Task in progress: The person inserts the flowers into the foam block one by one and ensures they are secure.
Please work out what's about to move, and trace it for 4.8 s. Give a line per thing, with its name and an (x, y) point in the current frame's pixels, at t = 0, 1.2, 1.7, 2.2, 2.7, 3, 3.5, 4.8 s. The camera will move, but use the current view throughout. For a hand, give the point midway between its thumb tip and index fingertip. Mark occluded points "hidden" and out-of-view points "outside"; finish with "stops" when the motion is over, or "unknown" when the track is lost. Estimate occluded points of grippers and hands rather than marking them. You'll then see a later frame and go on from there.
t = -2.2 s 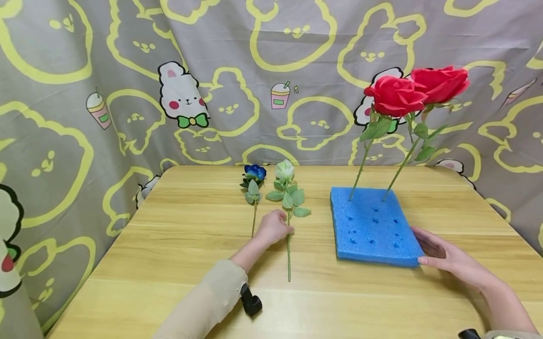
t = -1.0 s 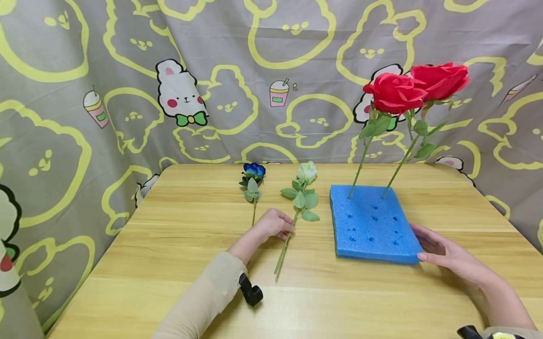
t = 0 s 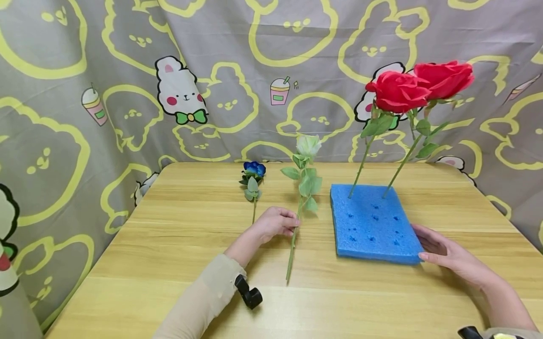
pale green-white rose: (305, 184) (317, 153) (335, 139) (369, 135) (398, 132) (419, 133) (449, 138) (435, 145)
left hand: (301, 224) (315, 209) (332, 202) (356, 203) (379, 204) (394, 203) (418, 203) (418, 199)

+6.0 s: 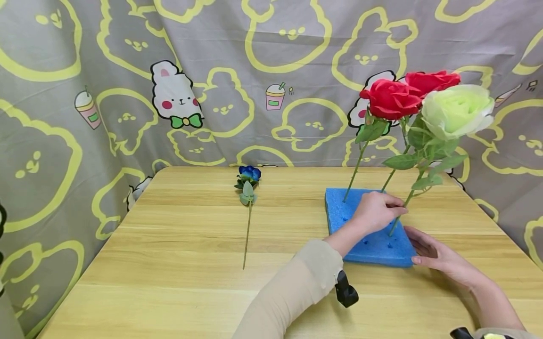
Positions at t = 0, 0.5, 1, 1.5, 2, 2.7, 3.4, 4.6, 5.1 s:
pale green-white rose: (431, 158) (432, 159) (431, 158) (440, 162) (445, 164) stops
left hand: (410, 209) (411, 209) (411, 209) (413, 213) (413, 215) (406, 209) (376, 200) (278, 190) (252, 195)

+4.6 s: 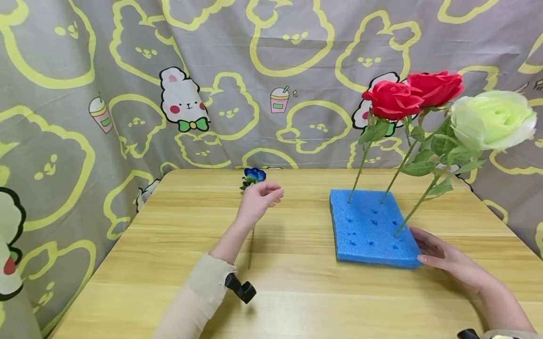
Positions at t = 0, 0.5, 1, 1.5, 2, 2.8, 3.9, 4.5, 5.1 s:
blue rose: (253, 182) (253, 182) (253, 182) (253, 182) (254, 194) (254, 193) (266, 176) (269, 163) (276, 156)
left hand: (283, 190) (257, 195) (249, 202) (253, 209) (255, 217) (255, 216) (268, 208) (275, 203) (283, 203)

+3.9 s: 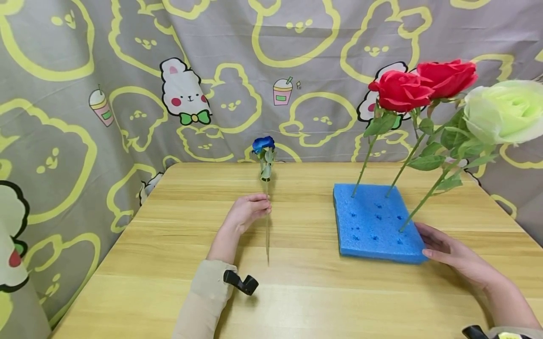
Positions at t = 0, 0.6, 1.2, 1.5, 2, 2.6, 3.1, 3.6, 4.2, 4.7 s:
blue rose: (266, 172) (269, 159) (277, 153) (283, 151) (307, 142) (352, 146) (369, 150) (375, 156) (375, 163) (376, 165)
left hand: (270, 202) (278, 198) (286, 198) (294, 195) (318, 188) (354, 193) (368, 194) (371, 197) (370, 202) (371, 204)

